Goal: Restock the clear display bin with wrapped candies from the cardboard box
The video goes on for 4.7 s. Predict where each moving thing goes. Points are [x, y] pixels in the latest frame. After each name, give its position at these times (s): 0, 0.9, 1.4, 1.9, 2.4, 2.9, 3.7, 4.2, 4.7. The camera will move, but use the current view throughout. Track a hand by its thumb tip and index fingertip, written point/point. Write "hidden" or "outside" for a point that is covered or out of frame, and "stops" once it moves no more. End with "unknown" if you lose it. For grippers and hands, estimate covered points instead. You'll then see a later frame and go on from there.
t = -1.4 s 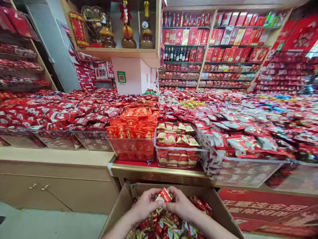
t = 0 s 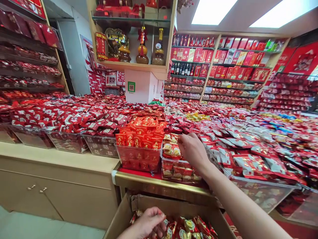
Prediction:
red and gold wrapped candy: hidden hidden hidden [163, 222] [166, 207] [160, 207] [168, 201] [192, 141] [191, 144]
left hand: [165, 212]/[162, 218] outside outside [163, 231]/[165, 224] [163, 203]/[166, 209] [165, 209]/[161, 206] [159, 195]/[163, 204] [184, 148]/[187, 150] [184, 154]/[184, 154]
right hand: [180, 142]/[179, 143] [159, 216]/[161, 222] unknown

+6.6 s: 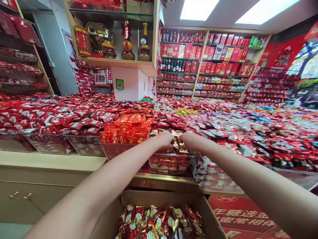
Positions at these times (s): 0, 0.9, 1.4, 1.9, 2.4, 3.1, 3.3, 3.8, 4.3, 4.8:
red and gold wrapped candy: hidden hidden [155, 215] [160, 196] [163, 198] [152, 200] [152, 203] [165, 142] hidden hidden
right hand: [183, 148]/[181, 144] outside [159, 209]/[163, 210] [168, 192]/[168, 196] [168, 192]/[164, 193] [157, 213]/[158, 206] [158, 219]/[153, 213] [168, 143]/[168, 145] [157, 149]/[155, 140] [158, 147]/[156, 141]

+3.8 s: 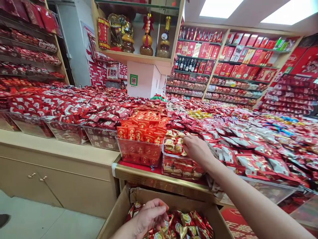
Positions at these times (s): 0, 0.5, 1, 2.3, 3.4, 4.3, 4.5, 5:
left hand: [166, 206]/[167, 209] [169, 217]/[168, 216] [169, 222]/[168, 220] [176, 193]/[178, 192] [183, 154]/[184, 153] outside outside/[171, 235] [178, 200]/[177, 196]
right hand: [186, 144]/[186, 147] [173, 149]/[171, 140] [174, 147]/[172, 140] [190, 155]/[188, 156] [201, 155]/[197, 155] outside outside [184, 199]/[183, 206]

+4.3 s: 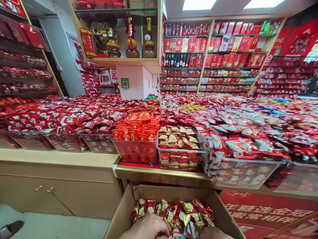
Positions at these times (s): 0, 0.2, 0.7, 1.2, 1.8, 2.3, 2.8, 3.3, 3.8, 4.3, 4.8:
red and gold wrapped candy: hidden hidden [177, 193] [178, 197] [176, 201] [173, 205] hidden hidden hidden hidden hidden
red and gold wrapped candy: hidden hidden hidden hidden hidden hidden hidden hidden hidden [194, 157] [184, 144]
left hand: [166, 238]/outside [169, 229]/[173, 222] [176, 190]/[175, 186] [174, 194]/[174, 188] [176, 199]/[177, 202] [170, 192]/[174, 202] [183, 161]/[187, 159] [191, 149]/[196, 147] [198, 150]/[200, 150] [180, 140]/[181, 139] [159, 188]/[163, 188]
right hand: outside [200, 235]/outside [181, 187]/[181, 195] [180, 198]/[178, 186] [179, 191]/[183, 203] [178, 194]/[181, 202] [179, 206]/[180, 211] [180, 207]/[180, 211] [181, 208]/[181, 213] [200, 154]/[195, 154] [189, 147]/[187, 148]

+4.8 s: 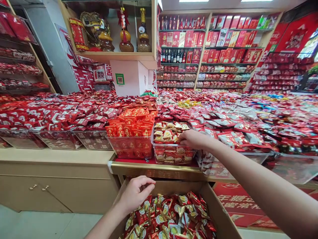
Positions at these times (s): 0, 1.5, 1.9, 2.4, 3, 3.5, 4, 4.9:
red and gold wrapped candy: hidden hidden hidden [170, 192] [170, 189] [192, 139] hidden hidden
left hand: [153, 183]/[156, 183] outside outside/[147, 238] [175, 203]/[175, 198] [169, 196]/[170, 200] [168, 200]/[168, 200] [168, 202]/[168, 201] [159, 180]/[160, 180]
right hand: [183, 142]/[180, 144] outside/[182, 234] [189, 233]/[183, 227] [173, 185]/[176, 188] [176, 185]/[176, 191] [193, 133]/[190, 136] [193, 142]/[190, 144] [170, 169]/[173, 173]

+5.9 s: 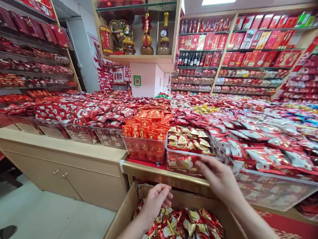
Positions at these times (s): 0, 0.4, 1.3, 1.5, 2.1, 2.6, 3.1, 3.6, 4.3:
red and gold wrapped candy: [187, 163] [181, 142] hidden hidden hidden hidden hidden hidden hidden
red and gold wrapped candy: hidden hidden hidden hidden hidden hidden [169, 232] [175, 208] [166, 203]
left hand: [169, 188]/[172, 191] [173, 198]/[172, 198] [172, 203]/[173, 202] [172, 204]/[172, 201] [172, 209]/[173, 208] outside [169, 233]/[172, 221] [173, 202]/[172, 195] [174, 209]/[170, 195]
right hand: [197, 165]/[194, 164] [185, 139]/[181, 138] [189, 152]/[186, 154] [189, 151]/[186, 152] [187, 155]/[186, 158] outside unknown

